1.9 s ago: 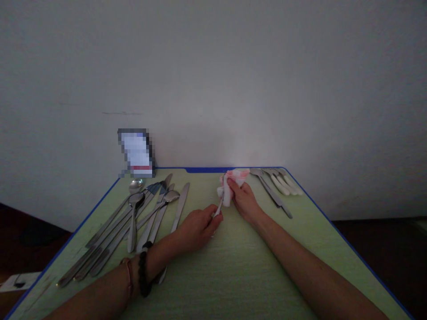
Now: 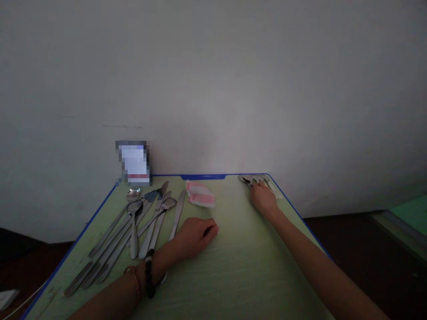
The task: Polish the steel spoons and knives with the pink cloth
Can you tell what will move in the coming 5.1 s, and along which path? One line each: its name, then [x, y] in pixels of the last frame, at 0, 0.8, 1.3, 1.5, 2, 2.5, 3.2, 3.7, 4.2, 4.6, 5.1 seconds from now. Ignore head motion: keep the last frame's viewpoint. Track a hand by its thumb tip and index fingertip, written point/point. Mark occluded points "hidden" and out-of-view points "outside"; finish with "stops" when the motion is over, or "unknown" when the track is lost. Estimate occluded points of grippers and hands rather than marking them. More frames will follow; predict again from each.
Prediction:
pink and white cloth: [200, 195] [200, 195] [192, 193] [192, 193] [192, 193] [192, 194] [199, 193] [208, 190] [192, 192] [196, 193] [203, 190]
round steel soup spoon: [119, 216] [119, 216] [119, 216] [119, 216] [119, 216] [118, 211] [147, 212] [162, 209] [172, 202] [177, 203] [184, 204]
short steel spoon: [134, 228] [134, 228] [134, 228] [127, 233] [124, 231] [132, 230] stops
left hand: [217, 228]/[212, 236] [182, 196]/[179, 201] [141, 216]/[135, 216] [139, 217]/[133, 225] [147, 214]/[134, 226] [123, 213]/[116, 216] [160, 210]/[154, 216] [170, 211]/[168, 217] [178, 202]/[175, 207] [186, 206]/[185, 207] [187, 206]/[185, 210]
right hand: [254, 188]/[252, 187] [212, 197]/[213, 184] [201, 202]/[199, 191] [201, 203]/[199, 191] [201, 203]/[199, 191] [201, 203]/[199, 191] [207, 194]/[208, 193] [214, 187]/[214, 187] [196, 189]/[198, 180] [194, 190]/[194, 191] [198, 188]/[203, 178]

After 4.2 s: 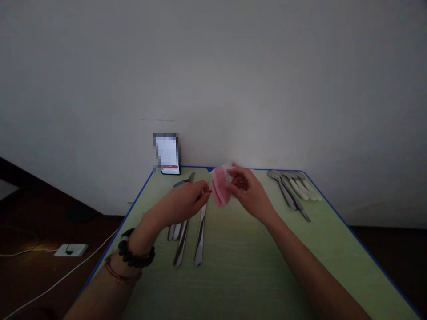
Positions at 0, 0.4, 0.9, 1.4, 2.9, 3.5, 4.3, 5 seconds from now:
pink and white cloth: [222, 185] [226, 186] [233, 184] [245, 174] [217, 197] [225, 180] [235, 185] [249, 179]
round steel soup spoon: [204, 193] [210, 194] [218, 196] [219, 190] [206, 179] [210, 194] [226, 199] [236, 199]
left hand: [208, 194]/[204, 197] [217, 198]/[215, 199] [218, 198]/[215, 201] [221, 193]/[219, 199] [211, 185]/[206, 194] [212, 197]/[210, 208] [226, 202]/[226, 210] [233, 207]/[231, 222]
right hand: [227, 182]/[227, 173] [225, 183]/[224, 184] [228, 181]/[232, 171] [254, 161]/[242, 174] [221, 202]/[224, 196] [231, 178]/[224, 175] [234, 179]/[234, 184] [246, 173]/[246, 177]

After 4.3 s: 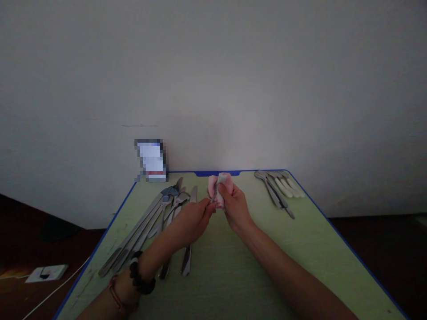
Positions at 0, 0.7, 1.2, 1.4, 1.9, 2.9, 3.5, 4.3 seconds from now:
pink and white cloth: [220, 188] [234, 181] [234, 191] [238, 196] [238, 196] [238, 196] [207, 206] [222, 192]
round steel soup spoon: [209, 204] [220, 202] [219, 195] [226, 199] [275, 187] [269, 183] [268, 188] [268, 188]
short steel spoon: [162, 218] [162, 218] [162, 218] [162, 218] [162, 218] [162, 218] [160, 227] [179, 200]
left hand: [212, 206]/[213, 214] [219, 210]/[218, 226] [215, 202]/[214, 218] [225, 208]/[222, 224] [219, 216]/[219, 219] [178, 199]/[175, 195] [170, 215]/[167, 217] [196, 198]/[197, 201]
right hand: [219, 182]/[220, 187] [232, 175]/[233, 179] [238, 181]/[240, 176] [235, 189]/[230, 193] [274, 177]/[275, 181] [272, 183]/[269, 182] [209, 208]/[213, 192] [229, 186]/[222, 190]

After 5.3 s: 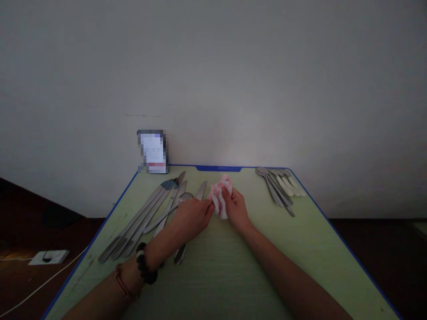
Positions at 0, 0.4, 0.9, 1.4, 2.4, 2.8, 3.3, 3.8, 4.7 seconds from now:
pink and white cloth: [221, 195] [222, 194] [230, 191] [232, 188] [227, 202] [221, 210] [221, 210] [205, 228] [217, 178]
short steel spoon: [211, 204] [214, 202] [222, 202] [224, 202] [226, 182] [251, 175] [254, 185] stops
slender steel spoon: [167, 213] [167, 213] [167, 213] [167, 213] [167, 213] [170, 209] [173, 205] [176, 195] [189, 193]
left hand: [213, 206]/[208, 210] [215, 204]/[212, 212] [218, 209]/[220, 217] [221, 215]/[218, 230] unknown
right hand: [222, 187]/[217, 190] [223, 186]/[217, 187] [233, 181]/[224, 185] [237, 178]/[229, 181] [227, 180]/[221, 183] [246, 173]/[244, 183] [252, 186]/[252, 181] [214, 235]/[206, 214] [232, 173]/[221, 174]

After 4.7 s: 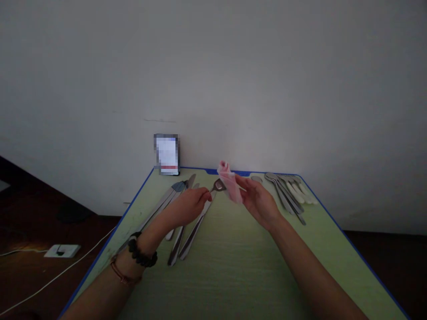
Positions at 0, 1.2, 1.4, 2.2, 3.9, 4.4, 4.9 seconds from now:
pink and white cloth: [230, 182] [235, 192] [230, 197] [248, 199] [250, 196] [240, 194] [241, 187]
slender steel spoon: [206, 195] [225, 199] [224, 196] [217, 187] [260, 190] stops
steel table knife: [197, 224] [197, 224] [197, 224] [197, 224] hidden [197, 210] [212, 206]
left hand: [207, 194]/[211, 202] [220, 211]/[222, 219] [221, 213]/[221, 220] [206, 197]/[197, 210] unknown
right hand: [244, 177]/[233, 178] [235, 185]/[226, 190] [228, 190]/[219, 195] [242, 196]/[245, 192] [268, 192]/[267, 185] [240, 205]/[244, 194] [247, 175]/[236, 179]

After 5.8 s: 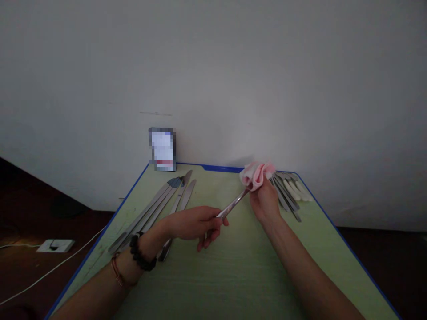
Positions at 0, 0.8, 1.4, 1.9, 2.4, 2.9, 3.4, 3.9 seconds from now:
pink and white cloth: hidden [263, 169] [227, 187] [245, 179] [225, 187] [239, 182] [242, 180] [216, 199]
steel table knife: [238, 200] [239, 195] [226, 203] [235, 208] [222, 204] [227, 207] [226, 203] [220, 182]
left hand: [225, 224]/[227, 228] [224, 212]/[219, 227] [227, 218]/[213, 225] [225, 240]/[208, 243] [221, 224]/[209, 235] [214, 236]/[197, 242] [217, 221]/[201, 230] [213, 197]/[203, 210]

